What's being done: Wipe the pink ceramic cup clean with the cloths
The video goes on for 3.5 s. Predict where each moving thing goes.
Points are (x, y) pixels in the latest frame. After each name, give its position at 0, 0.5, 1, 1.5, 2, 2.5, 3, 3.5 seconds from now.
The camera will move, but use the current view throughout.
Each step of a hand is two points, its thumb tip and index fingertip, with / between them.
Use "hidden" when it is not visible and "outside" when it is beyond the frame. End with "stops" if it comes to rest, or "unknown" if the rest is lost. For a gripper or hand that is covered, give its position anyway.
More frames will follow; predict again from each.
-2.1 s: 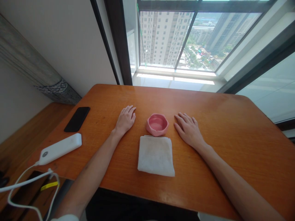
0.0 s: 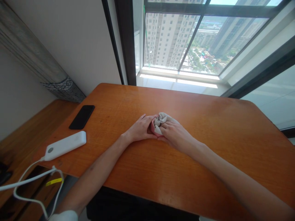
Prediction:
pink faceted ceramic cup: (156, 126) (156, 127) (154, 125) (159, 121) (152, 131) (153, 132) (155, 128) (152, 133)
white cloth: (162, 122) (167, 130) (161, 140) (170, 131) (164, 142) (157, 147) (167, 137) (163, 143)
left hand: (158, 139)/(159, 118) (159, 145)/(160, 124) (151, 132)/(153, 114) (154, 140)/(151, 111) (150, 147)/(152, 121) (151, 148)/(156, 125) (153, 148)/(153, 122) (152, 148)/(156, 128)
right hand: (156, 136)/(159, 137) (166, 115)/(158, 123) (161, 132)/(159, 147) (158, 127)/(163, 133) (161, 132)/(158, 138) (159, 145)/(155, 151) (154, 131)/(156, 135) (158, 135)/(161, 145)

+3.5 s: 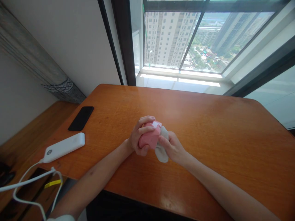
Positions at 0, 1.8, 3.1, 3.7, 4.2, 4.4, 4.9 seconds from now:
pink faceted ceramic cup: (150, 135) (155, 133) (152, 135) (156, 130) (153, 132) (154, 130) (153, 133)
white cloth: (162, 145) (171, 141) (164, 141) (169, 140) (157, 145) (162, 139) (165, 141)
right hand: (156, 137)/(160, 147) (157, 130)/(152, 126) (149, 152)/(151, 145) (158, 128)/(155, 126) (147, 147)/(153, 149) (151, 142)/(158, 146) (149, 145)/(153, 144)

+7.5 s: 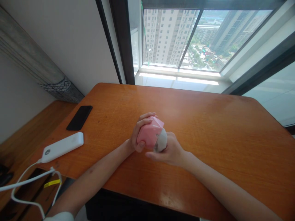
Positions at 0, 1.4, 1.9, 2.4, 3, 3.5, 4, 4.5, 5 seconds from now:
pink faceted ceramic cup: (150, 132) (154, 133) (152, 133) (153, 133) (157, 128) (151, 134) (156, 131) (151, 135) (154, 133)
white cloth: (161, 141) (169, 140) (158, 144) (164, 142) (169, 136) (159, 145) (173, 141) (158, 148) (171, 143)
left hand: (144, 148)/(150, 123) (153, 153)/(154, 122) (149, 144)/(154, 118) (154, 144)/(159, 124) (151, 147)/(154, 117) (147, 149)/(153, 124) (148, 153)/(152, 121) (140, 151)/(151, 123) (148, 154)/(151, 126)
right hand: (145, 150)/(153, 149) (157, 126)/(153, 126) (147, 146)/(155, 149) (157, 125)/(153, 129) (156, 130)/(157, 131) (146, 151)/(152, 149) (163, 123)/(155, 124) (147, 149)/(154, 152) (162, 123)/(153, 127)

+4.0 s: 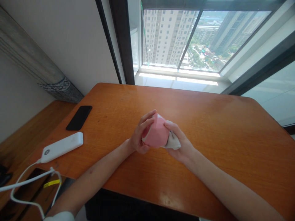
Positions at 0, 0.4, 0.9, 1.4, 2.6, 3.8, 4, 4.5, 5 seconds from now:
pink faceted ceramic cup: (156, 131) (151, 134) (154, 133) (153, 132) (152, 135) (153, 135) (154, 136) (157, 131) (159, 135)
white cloth: (172, 141) (158, 148) (170, 143) (163, 143) (167, 144) (160, 147) (162, 147) (167, 139) (174, 139)
left hand: (148, 153)/(151, 121) (140, 150)/(151, 123) (148, 153)/(151, 126) (144, 152)/(147, 120) (147, 154)/(153, 125) (146, 145)/(155, 121) (149, 147)/(158, 122) (149, 146)/(158, 118) (160, 156)/(166, 126)
right hand: (163, 123)/(155, 123) (147, 149)/(154, 152) (162, 123)/(153, 127) (148, 147)/(155, 148) (156, 130)/(152, 129) (149, 148)/(155, 151) (149, 147)/(156, 150) (151, 142)/(158, 146) (165, 124)/(159, 124)

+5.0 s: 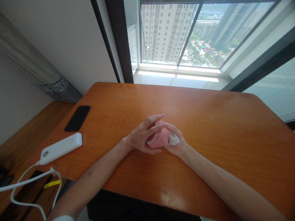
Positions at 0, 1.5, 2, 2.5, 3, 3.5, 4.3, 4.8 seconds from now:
pink faceted ceramic cup: (158, 134) (153, 131) (153, 131) (156, 128) (159, 129) (158, 129) (155, 131) (155, 129)
white cloth: (173, 138) (163, 139) (159, 143) (165, 138) (175, 136) (171, 137) (160, 142) (160, 141)
left hand: (160, 155)/(165, 125) (155, 143)/(157, 118) (154, 137)/(159, 119) (152, 138)/(156, 112) (160, 147)/(159, 113) (159, 142)/(157, 114) (154, 138)/(159, 116) (152, 135)/(159, 114)
right hand: (164, 124)/(158, 123) (151, 143)/(157, 143) (150, 144)/(154, 147) (153, 143)/(157, 147) (167, 121)/(162, 122) (167, 122)/(157, 122) (151, 145)/(152, 146) (151, 142)/(156, 146)

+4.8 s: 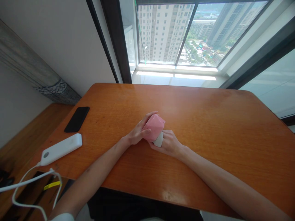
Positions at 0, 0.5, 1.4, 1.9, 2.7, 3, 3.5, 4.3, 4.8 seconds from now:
pink faceted ceramic cup: (153, 128) (156, 124) (156, 128) (155, 128) (153, 129) (153, 130) (153, 130) (157, 127) (160, 129)
white cloth: (159, 139) (166, 132) (171, 132) (168, 134) (163, 138) (161, 139) (160, 140) (171, 134) (175, 133)
left hand: (151, 133)/(157, 113) (150, 133)/(154, 109) (159, 144)/(157, 113) (158, 142)/(156, 113) (155, 138)/(157, 114) (154, 138)/(157, 114) (155, 137)/(158, 114) (159, 145)/(154, 110) (159, 150)/(156, 111)
right hand: (150, 141)/(155, 144) (152, 137)/(157, 139) (163, 122)/(158, 123) (160, 127)/(156, 126) (149, 145)/(158, 145) (148, 146)/(153, 145) (150, 143)/(154, 144) (163, 134)/(158, 126) (166, 123)/(160, 123)

